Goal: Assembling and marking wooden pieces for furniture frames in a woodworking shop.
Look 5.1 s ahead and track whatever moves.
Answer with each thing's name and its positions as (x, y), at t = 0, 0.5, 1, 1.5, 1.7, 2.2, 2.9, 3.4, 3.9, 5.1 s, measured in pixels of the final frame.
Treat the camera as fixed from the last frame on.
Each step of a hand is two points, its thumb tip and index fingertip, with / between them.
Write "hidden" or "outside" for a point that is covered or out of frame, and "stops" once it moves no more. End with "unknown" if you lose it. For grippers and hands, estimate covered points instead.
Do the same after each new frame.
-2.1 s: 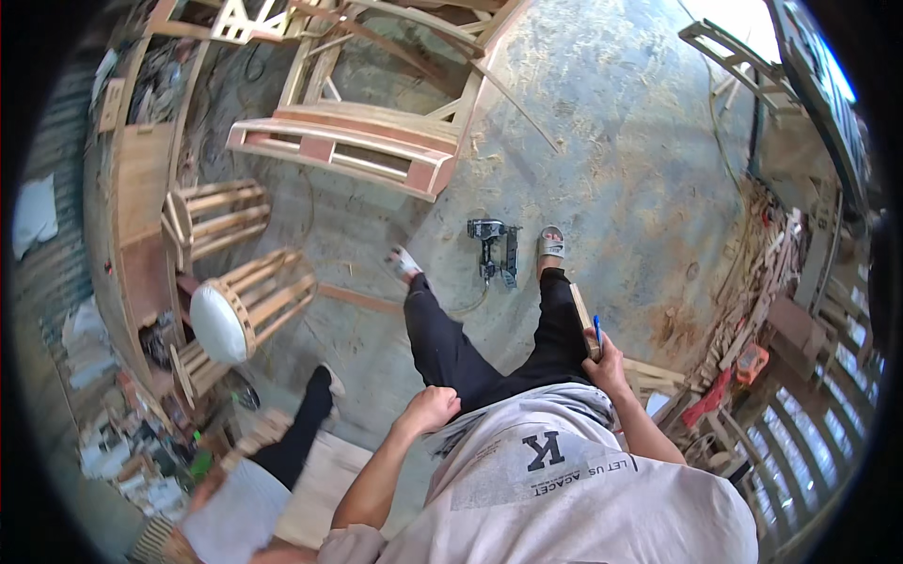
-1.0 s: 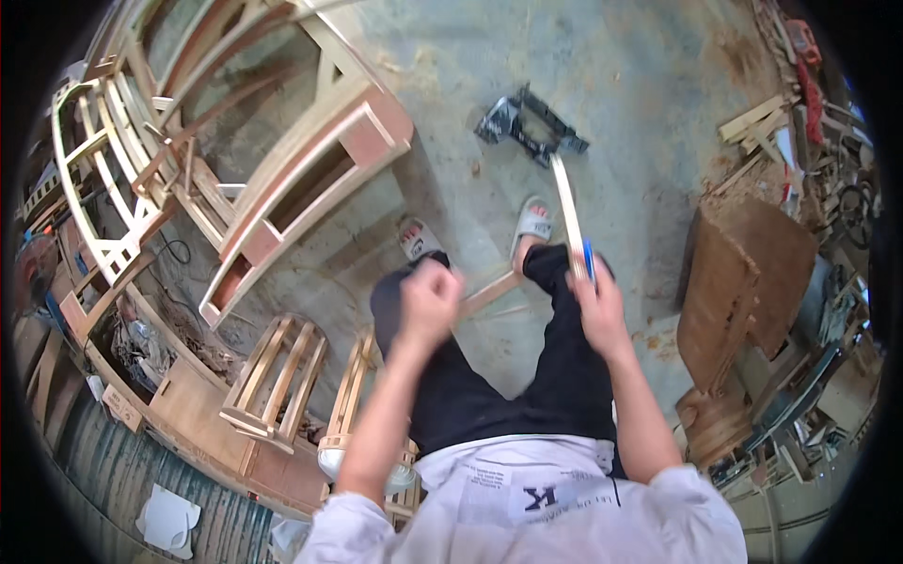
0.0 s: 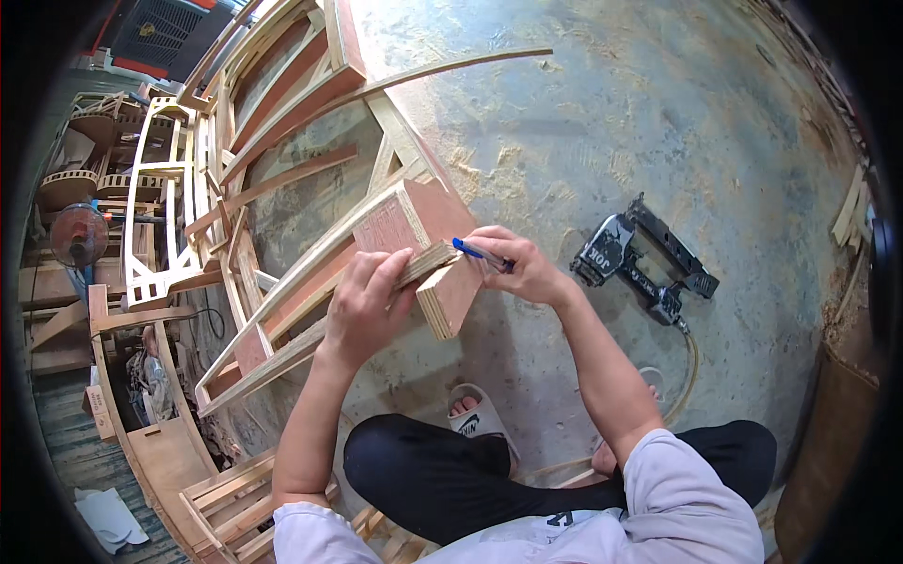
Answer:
short plywood block: (450, 295) (480, 286) (522, 262) (529, 264) (520, 283) (525, 268) (525, 269) (519, 264) (508, 241) (484, 243)
blue and silver pen: (481, 254) (489, 246) (486, 231) (483, 216) (495, 215) hidden hidden hidden hidden hidden
long plywood strip: (317, 336) (334, 329) (332, 329) (339, 324) (345, 322) (338, 325) (333, 324) (341, 316) (335, 328) (304, 349)
left hand: (409, 287)/(408, 255) (412, 283)/(410, 248) (455, 300)/(425, 247) (476, 290)/(428, 244) (469, 284)/(425, 245) (470, 287)/(431, 245) (473, 291)/(444, 238) (471, 288)/(447, 250) (473, 288)/(447, 259) (421, 284)/(428, 227)
right hand: (484, 288)/(464, 245) (491, 280)/(462, 238) (494, 274)/(479, 243) (503, 268)/(488, 244) (505, 270)/(491, 213) (486, 269)/(476, 246) (488, 277)/(477, 243) (488, 276)/(473, 237) (477, 285)/(471, 249) (481, 281)/(472, 241)

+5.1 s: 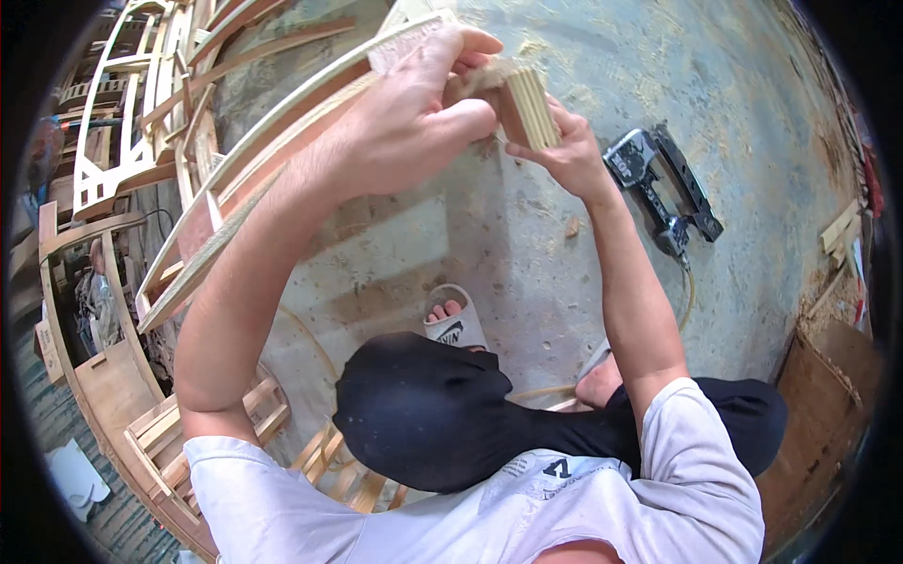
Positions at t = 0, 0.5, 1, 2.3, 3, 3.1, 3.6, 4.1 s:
short plywood block: (522, 107) (544, 176) (547, 200) (575, 144) (579, 133) (571, 130) (561, 134) (554, 138)
blue and silver pen: hidden hidden hidden (638, 132) (502, 195) (500, 194) (499, 199) (495, 201)
long plywood strip: (275, 190) (350, 129) (350, 129) (389, 129) (407, 144) (407, 142) (408, 137) (398, 140)
left hand: (469, 112)/(490, 49) (478, 12)/(517, 10) (507, 180)/(559, 102) (571, 105)/(526, 108) (570, 111)/(536, 113) (568, 108)/(535, 112) (529, 168)/(528, 119) (511, 163)/(524, 113)
right hand: (511, 149)/(507, 103) (516, 157)/(510, 109) (518, 155)/(511, 119) (602, 155)/(573, 165) (490, 175)/(499, 127) (488, 179)/(497, 132) (493, 181)/(498, 137) (484, 180)/(491, 136)

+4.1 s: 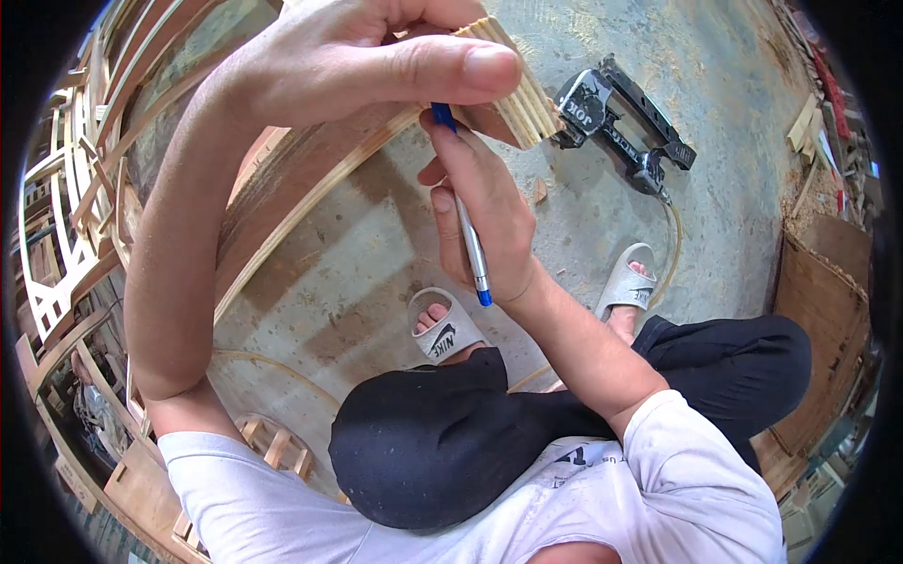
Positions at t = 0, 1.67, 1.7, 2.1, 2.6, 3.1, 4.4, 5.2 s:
short plywood block: (501, 99) (472, 142) (472, 142) (472, 142) (472, 142) (472, 142) hidden hidden
blue and silver pen: (464, 209) outside outside outside hidden hidden hidden hidden
long plywood strip: (317, 169) (213, 295) (213, 294) (209, 319) (161, 309) hidden hidden hidden
left hand: (482, 169)/(474, 85) (312, 219)/(267, 217) (315, 219)/(268, 222) (335, 250)/(283, 243) (244, 202)/(236, 195) unknown
right hand: (442, 183)/(437, 127) (481, 11)/(496, 16) outside outside unknown

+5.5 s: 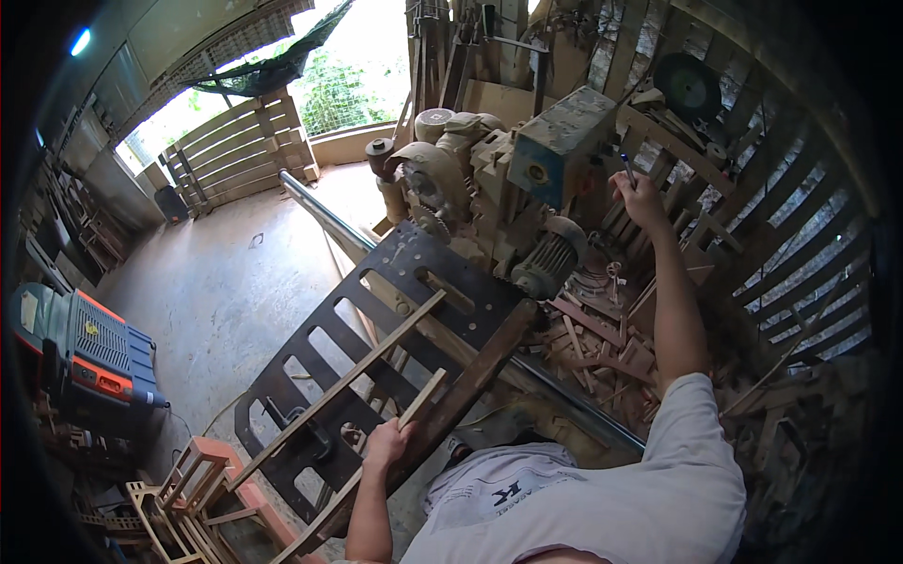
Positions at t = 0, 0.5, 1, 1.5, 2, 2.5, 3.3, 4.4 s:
blue and silver pen: (628, 169) (584, 156) (533, 250) (467, 358) (474, 358) (487, 344) (510, 362) (510, 363)
long plywood strip: (370, 465) (364, 475) (387, 430) (413, 405) (427, 407) (431, 404) (469, 414) (474, 408)
left hand: (415, 424)/(400, 430) (402, 434)/(390, 433) (429, 385)/(419, 395) (437, 392)/(432, 391) (407, 430)/(404, 433) (420, 414)/(418, 417) (434, 443)/(428, 447) (430, 447)/(422, 456)
right hand: (617, 173)/(613, 184) (590, 163)/(595, 167) (609, 145)/(607, 158) (459, 361)/(452, 351) (464, 362)/(470, 355) (479, 342)/(477, 334) (505, 359)/(504, 354) (506, 360)/(507, 353)

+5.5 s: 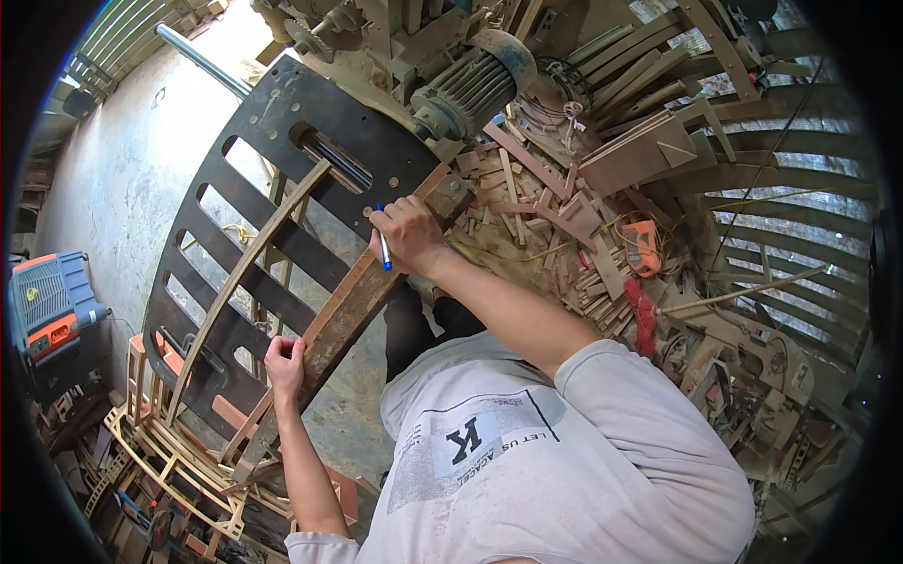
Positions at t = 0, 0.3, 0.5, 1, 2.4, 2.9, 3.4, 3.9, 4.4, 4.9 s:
blue and silver pen: (382, 237) (386, 239) (389, 237) (384, 237) (335, 270) (284, 252) (287, 236) (279, 294) stops
long plywood strip: (339, 296) (339, 299) (340, 300) (336, 299) (284, 341) (208, 287) (216, 293) (241, 363) (237, 386) (242, 375)
long plywood strip: (237, 275) (237, 275) (237, 275) (237, 275) (237, 275) (241, 284) (280, 325) (282, 337) (296, 330) (304, 337)
left hand: (300, 338)/(295, 347) (302, 341)/(298, 348) (302, 341)/(300, 348) (301, 339)/(299, 347) (286, 324)/(284, 330) (200, 332)/(185, 329) (242, 357)/(232, 356) (217, 444)/(219, 445) (216, 446)/(205, 440) (210, 451)/(205, 447)
right hand: (380, 235)/(377, 217) (383, 237)/(382, 222) (383, 236)/(383, 220) (380, 235)/(386, 227) (331, 286)/(322, 265) (265, 260)/(274, 248) (272, 252)/(277, 239) (273, 306)/(269, 293) (284, 300)/(270, 293) (288, 299)/(274, 293)

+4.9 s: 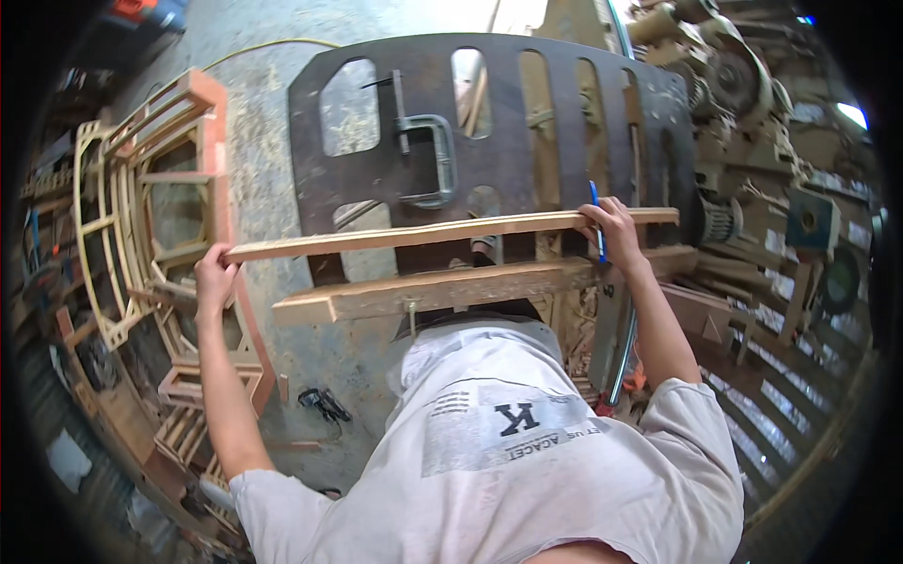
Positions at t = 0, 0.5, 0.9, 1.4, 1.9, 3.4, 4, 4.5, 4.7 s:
blue and silver pen: (598, 223) (600, 223) (606, 223) (610, 219) (611, 221) (602, 224) (638, 240) (692, 255) (690, 240)
long plywood strip: (451, 230) (470, 227) (458, 229) (450, 227) (447, 227) (435, 229) (488, 234) (589, 226) (596, 227)
long plywood strip: (451, 235) (460, 231) (458, 230) (457, 224) (461, 216) (454, 212) (448, 221) (489, 209) (488, 212)
left hand: (234, 260)/(230, 250) (235, 256)/(232, 241) (242, 253)/(243, 238) (243, 248)/(242, 239) (245, 245)/(247, 240) (236, 243)/(239, 240) (254, 229)/(239, 203) (578, 236)/(584, 218) (573, 229)/(581, 218)
right hand: (587, 227)/(587, 213) (595, 227)/(593, 218) (601, 228)/(599, 221) (604, 225)/(604, 215) (606, 225)/(606, 217) (599, 227)/(599, 223) (630, 236)/(636, 213) (693, 242)/(687, 239) (690, 230)/(683, 230)

